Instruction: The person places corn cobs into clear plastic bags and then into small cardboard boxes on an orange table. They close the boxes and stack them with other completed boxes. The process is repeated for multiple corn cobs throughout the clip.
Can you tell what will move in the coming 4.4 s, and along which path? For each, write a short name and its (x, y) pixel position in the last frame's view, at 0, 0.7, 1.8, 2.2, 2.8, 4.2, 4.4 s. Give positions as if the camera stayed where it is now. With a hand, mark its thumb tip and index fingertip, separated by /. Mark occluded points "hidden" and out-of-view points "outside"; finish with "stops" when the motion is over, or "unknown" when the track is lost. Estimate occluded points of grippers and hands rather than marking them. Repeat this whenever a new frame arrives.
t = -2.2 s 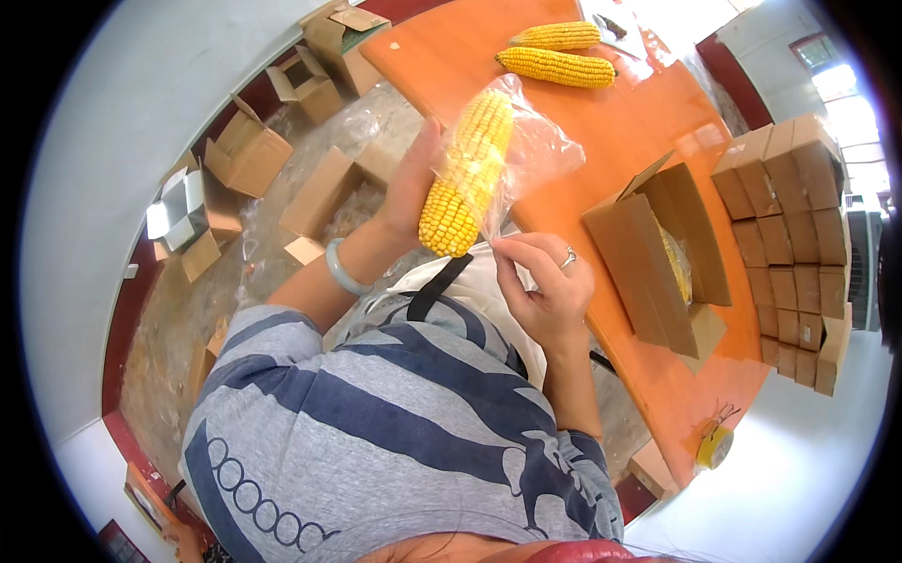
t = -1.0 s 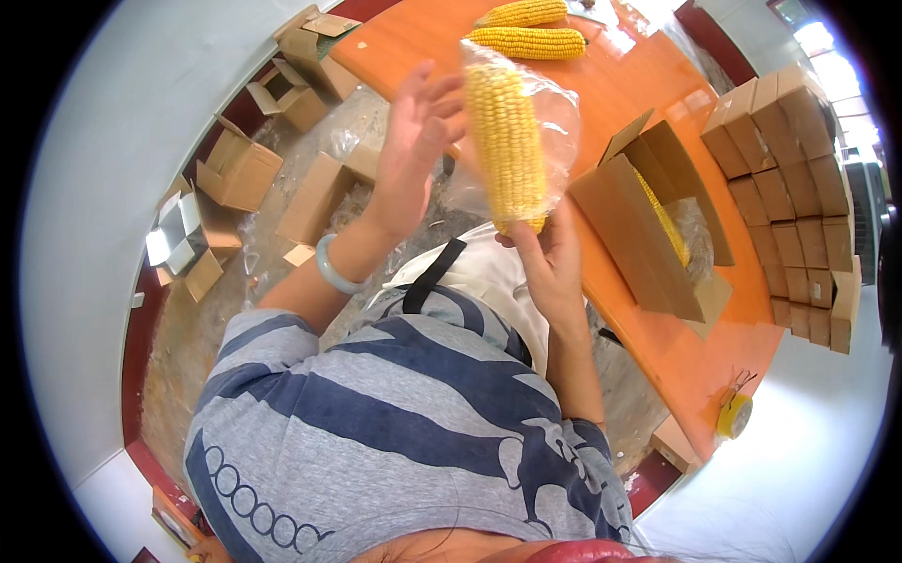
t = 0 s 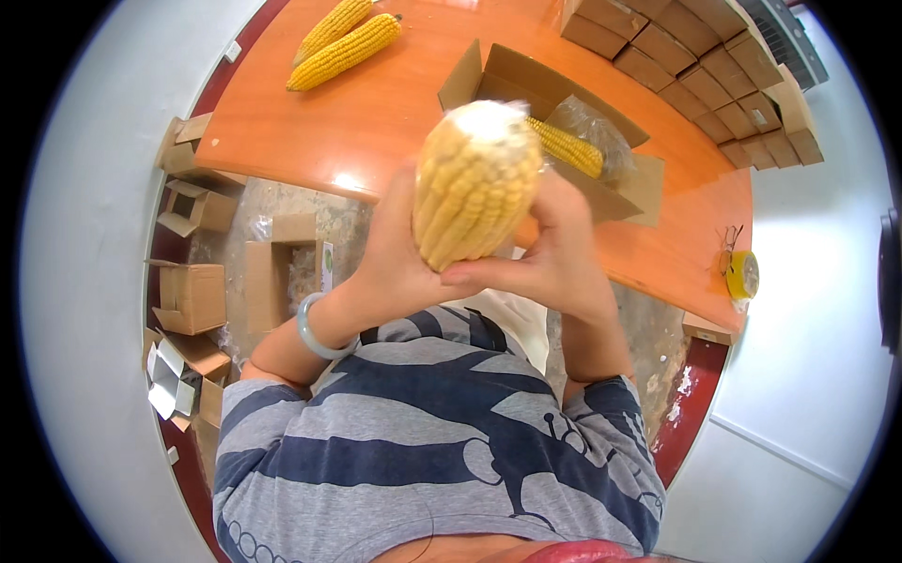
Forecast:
corn cob in clear plastic bag: (475, 186) (532, 122) (543, 112) (576, 115) stops
bare yellow corn cob: (344, 52) (344, 52) (360, 58) (378, 105) (442, 300) (478, 296) (456, 263)
left hand: (485, 266)/(464, 170) (404, 123)/(397, 85) (358, 74)/(348, 41) (369, 141)/(355, 108) (421, 315)/(429, 284) (430, 290)/(449, 254) (422, 282)/(436, 237)
right hand: (439, 269)/(460, 170) (545, 161)/(560, 133) (571, 159)/(569, 145) (545, 161)/(536, 96) (463, 321)/(463, 284) (464, 299)/(450, 301) (472, 279)/(475, 231)

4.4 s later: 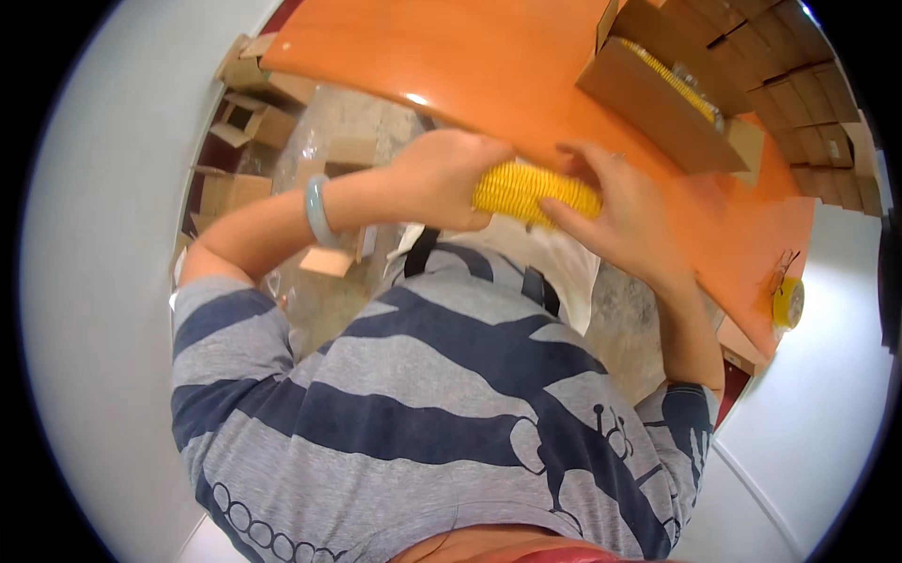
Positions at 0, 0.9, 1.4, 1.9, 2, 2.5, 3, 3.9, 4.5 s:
bare yellow corn cob: (530, 193) (490, 299) outside outside outside outside outside stops
left hand: (485, 210)/(510, 167) (466, 320)/(477, 307) (430, 40)/(417, 19) outside outside outside (543, 18)/outside (605, 70)/(610, 65) (617, 60)/outside
right hand: (541, 216)/(554, 168) (511, 320)/(496, 296) (560, 140)/(576, 83) (560, 175)/(576, 145) (560, 175)/(575, 145) (559, 171)/(575, 144) (724, 181)/(769, 182) (702, 163)/(731, 156) (710, 142)/(762, 128)

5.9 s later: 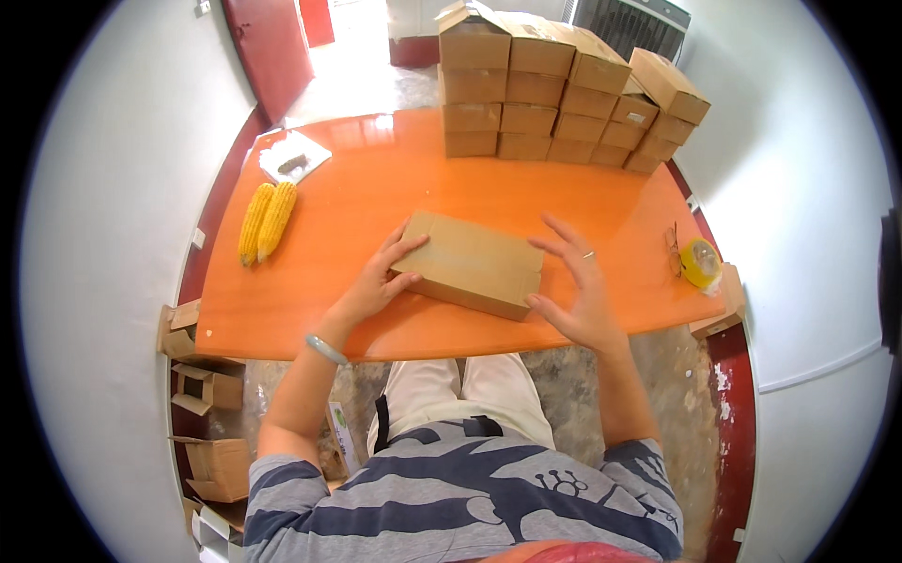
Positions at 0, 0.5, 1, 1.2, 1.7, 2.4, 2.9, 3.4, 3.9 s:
small brown cardboard box: (469, 265) (470, 260) (474, 269) (511, 262) (669, 85) (660, 58) (650, 69) (647, 71) (636, 68)
left hand: (415, 276)/(425, 238) (413, 273)/(422, 238) (414, 283)/(399, 239) (414, 295)/(401, 258) (420, 298)/(423, 275) (423, 301)/(426, 284) stops
right hand: (526, 309)/(533, 247) (505, 306)/(523, 237) (520, 325)/(537, 255) (555, 311)/(578, 253) (695, 127)/(723, 123) (686, 69)/(680, 86) (697, 90)/(654, 93) (657, 71)/(658, 100) (664, 67)/(652, 90)

